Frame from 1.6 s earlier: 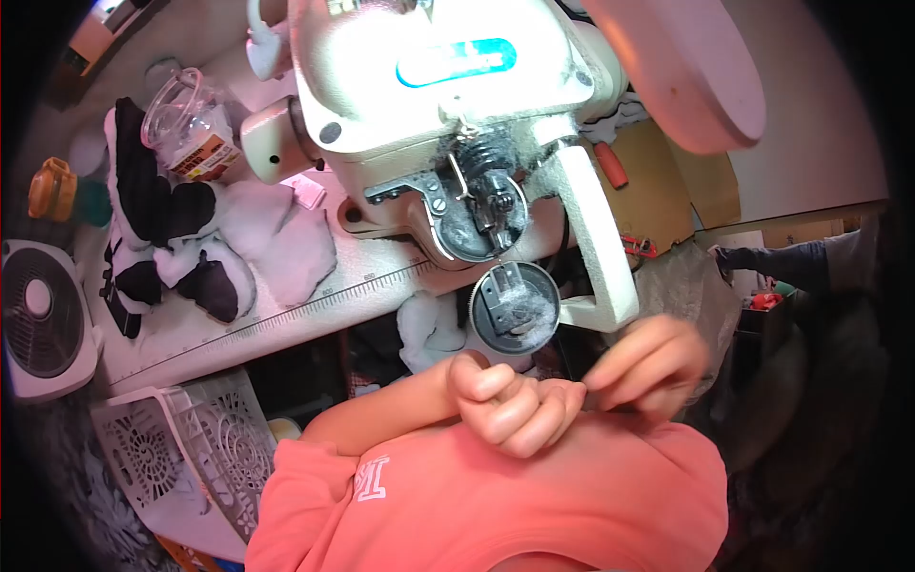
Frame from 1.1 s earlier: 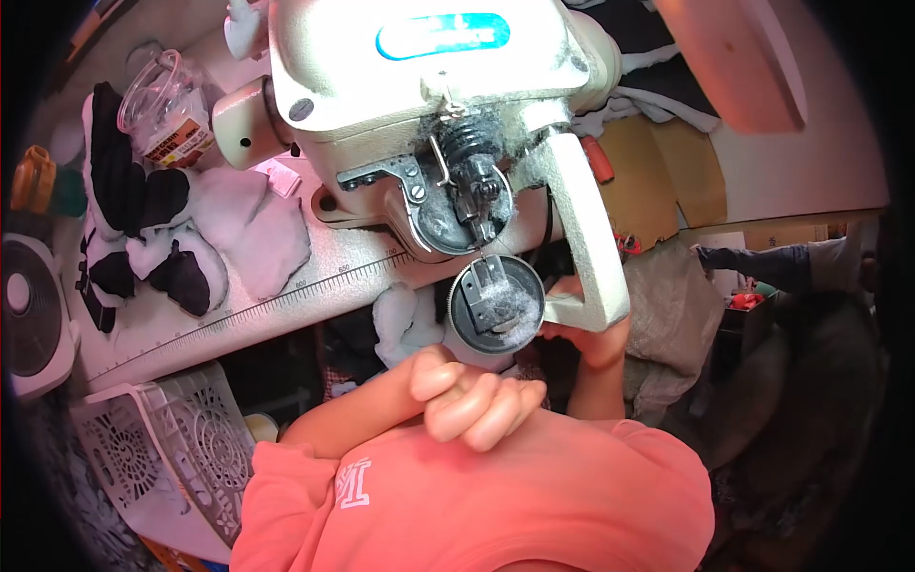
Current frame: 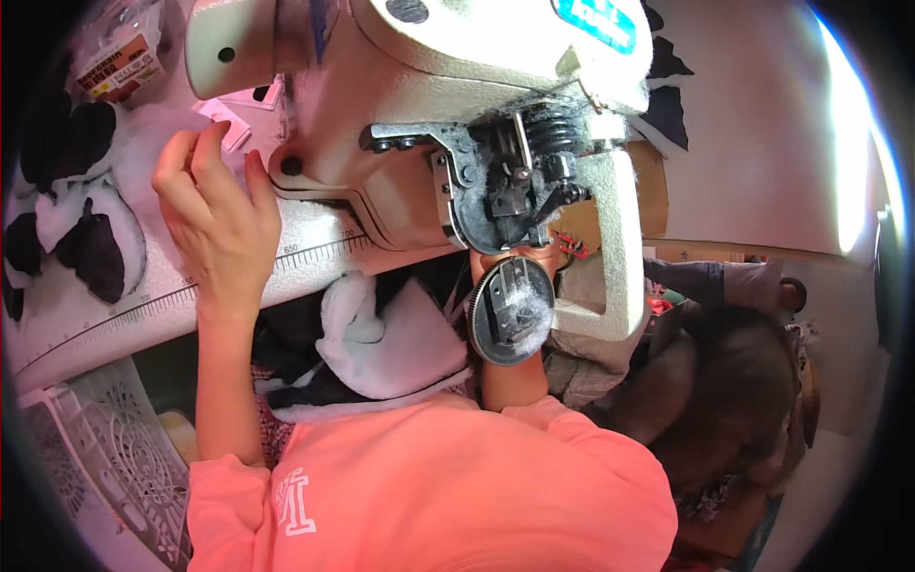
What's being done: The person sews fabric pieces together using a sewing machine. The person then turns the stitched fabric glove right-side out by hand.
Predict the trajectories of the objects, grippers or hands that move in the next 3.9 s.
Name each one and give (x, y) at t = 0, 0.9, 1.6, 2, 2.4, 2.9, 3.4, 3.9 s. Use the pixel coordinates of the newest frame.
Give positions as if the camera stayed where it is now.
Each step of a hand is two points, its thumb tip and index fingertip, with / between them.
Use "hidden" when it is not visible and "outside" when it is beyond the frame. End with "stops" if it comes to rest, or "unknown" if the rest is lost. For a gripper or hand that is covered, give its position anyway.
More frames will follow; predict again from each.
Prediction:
right hand: (524, 234)/(509, 209) (484, 263)/(464, 221) (499, 241)/(467, 207) (496, 240)/(461, 207) (474, 232)/(464, 198) (439, 255)/(445, 216) (490, 227)/(473, 184) (476, 247)/(477, 214)

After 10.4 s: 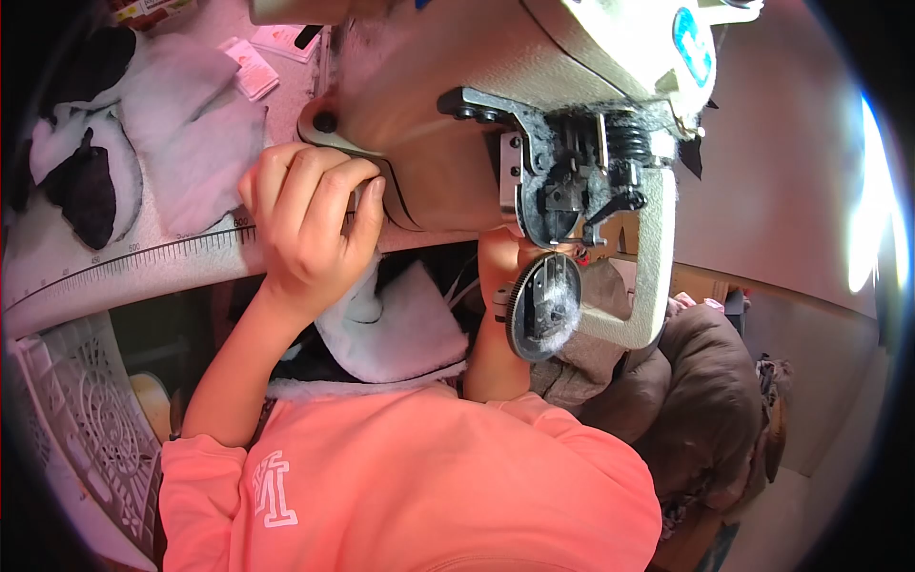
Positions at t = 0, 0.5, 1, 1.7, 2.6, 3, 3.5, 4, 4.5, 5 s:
black and white fleece glove piece: (396, 333) (396, 333) (396, 333) (396, 333) (396, 333) (396, 333) (396, 333) (396, 333) (401, 367) (394, 366)
left hand: (370, 181)/(369, 173) (542, 254)/(603, 226) (539, 247)/(581, 223) (535, 267)/(601, 271) (514, 310)/(483, 320) (218, 568)/(187, 545) unknown
right hand: (527, 221)/(498, 185) (514, 220)/(504, 174) (566, 219)/(558, 208) (499, 224)/(478, 190) (531, 262)/(540, 219) (539, 298)/(537, 259) (515, 290)/(513, 271) (474, 369)/(456, 359) (465, 356)/(469, 348) (446, 371)/(455, 345)

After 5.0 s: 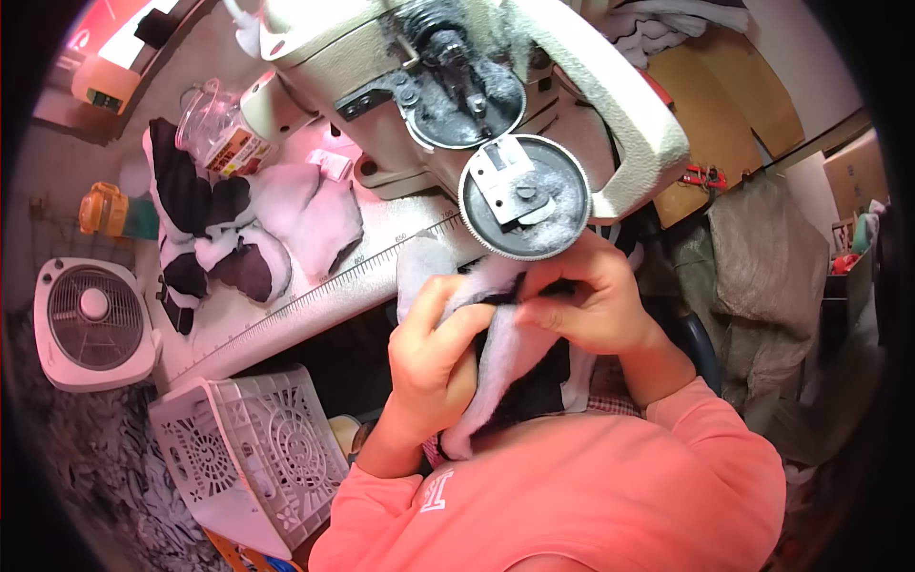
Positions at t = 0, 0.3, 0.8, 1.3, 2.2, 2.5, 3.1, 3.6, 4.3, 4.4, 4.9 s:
black and white fleece glove piece: (512, 350) (484, 342) (416, 384) (463, 362) (477, 337) (490, 311) (467, 274) (462, 281) (474, 291) (478, 295) (469, 274)
left hand: (466, 324)/(493, 298) (422, 307)/(439, 289) (338, 384)/(345, 356) (411, 369)/(406, 351) (427, 318)/(407, 313) (455, 268)/(418, 234) (424, 197)/(411, 172) (433, 182)/(422, 149) (451, 175)/(441, 139) (452, 171)/(443, 135) (427, 216)/(377, 189)
right hand: (512, 326)/(520, 298) (485, 379)/(479, 344) (380, 355)/(386, 338) (429, 363)/(436, 325) (466, 297)/(474, 272) (498, 254)/(504, 227) (473, 157)/(484, 150) (472, 144)/(475, 118) (503, 160)/(502, 150) (520, 154)/(522, 144) (681, 158)/(683, 139)

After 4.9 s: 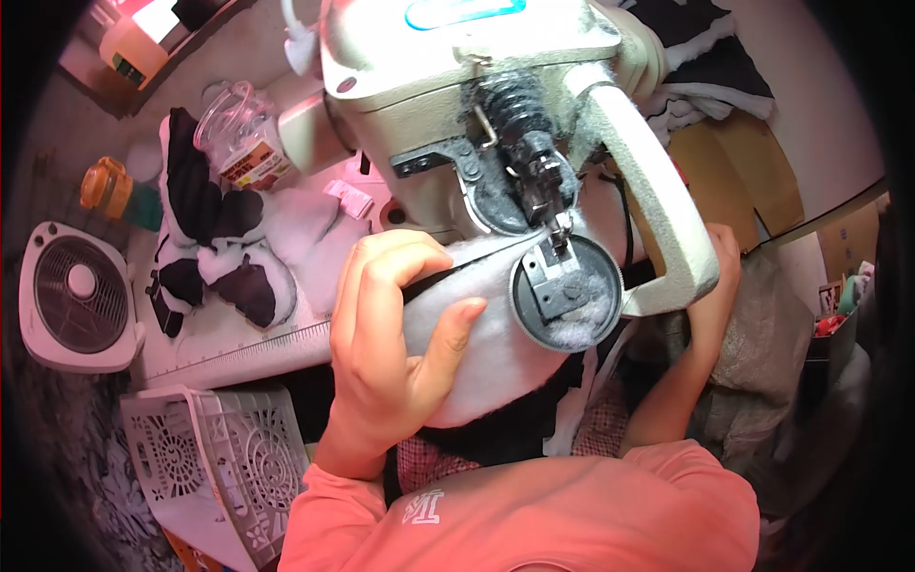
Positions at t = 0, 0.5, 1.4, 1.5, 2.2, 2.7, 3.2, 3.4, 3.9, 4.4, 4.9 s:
black and white fleece glove piece: (489, 340) (484, 356) (463, 344) (463, 343) (502, 330) (482, 348) (402, 407) (392, 406) (366, 429) (350, 440) (365, 440)
left hand: (475, 294)/(432, 262) (440, 378)/(416, 334) (417, 335)/(387, 336) (412, 335)/(377, 339) (451, 284)/(450, 286) (426, 364)/(400, 346) (378, 350)/(359, 340) (382, 332)/(362, 307) (341, 349)/(334, 355) (319, 377)/(319, 356) (353, 389)/(334, 374)
right hand: (689, 240)/(694, 222) (628, 243)/(636, 200) (569, 244)/(559, 220) (566, 243)/(559, 220) (635, 220)/(639, 197) (746, 273)/(789, 178) (432, 386)/(407, 350) (384, 398)/(364, 364) (365, 402)/(332, 389) (325, 395)/(302, 374) (345, 388)/(322, 375)

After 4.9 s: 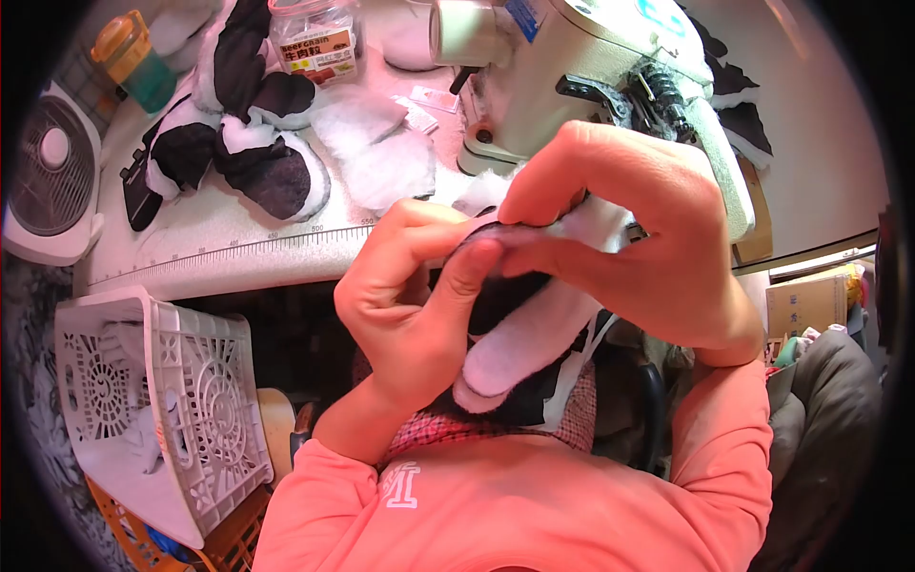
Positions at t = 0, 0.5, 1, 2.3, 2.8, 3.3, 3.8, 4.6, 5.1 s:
black and white fleece glove piece: (522, 312) (550, 289) (532, 281) (610, 212) (626, 243) (620, 228) (620, 223) (628, 257) (636, 290)
left hand: (503, 255)/(482, 236) (498, 263)/(473, 248) (523, 233)/(496, 202) (602, 188)/(588, 186) (596, 211)/(594, 187) (598, 184)/(603, 185) (601, 192)/(599, 176) (616, 194)/(615, 186) (627, 204)/(629, 188)
right hand: (519, 243)/(539, 207) (587, 218)/(587, 186) (548, 227)/(534, 167) (592, 284)/(610, 266) (668, 212)/(670, 165) (644, 197)/(651, 165) (637, 170)/(645, 153) (778, 202)/(766, 189) (647, 204)/(650, 190)

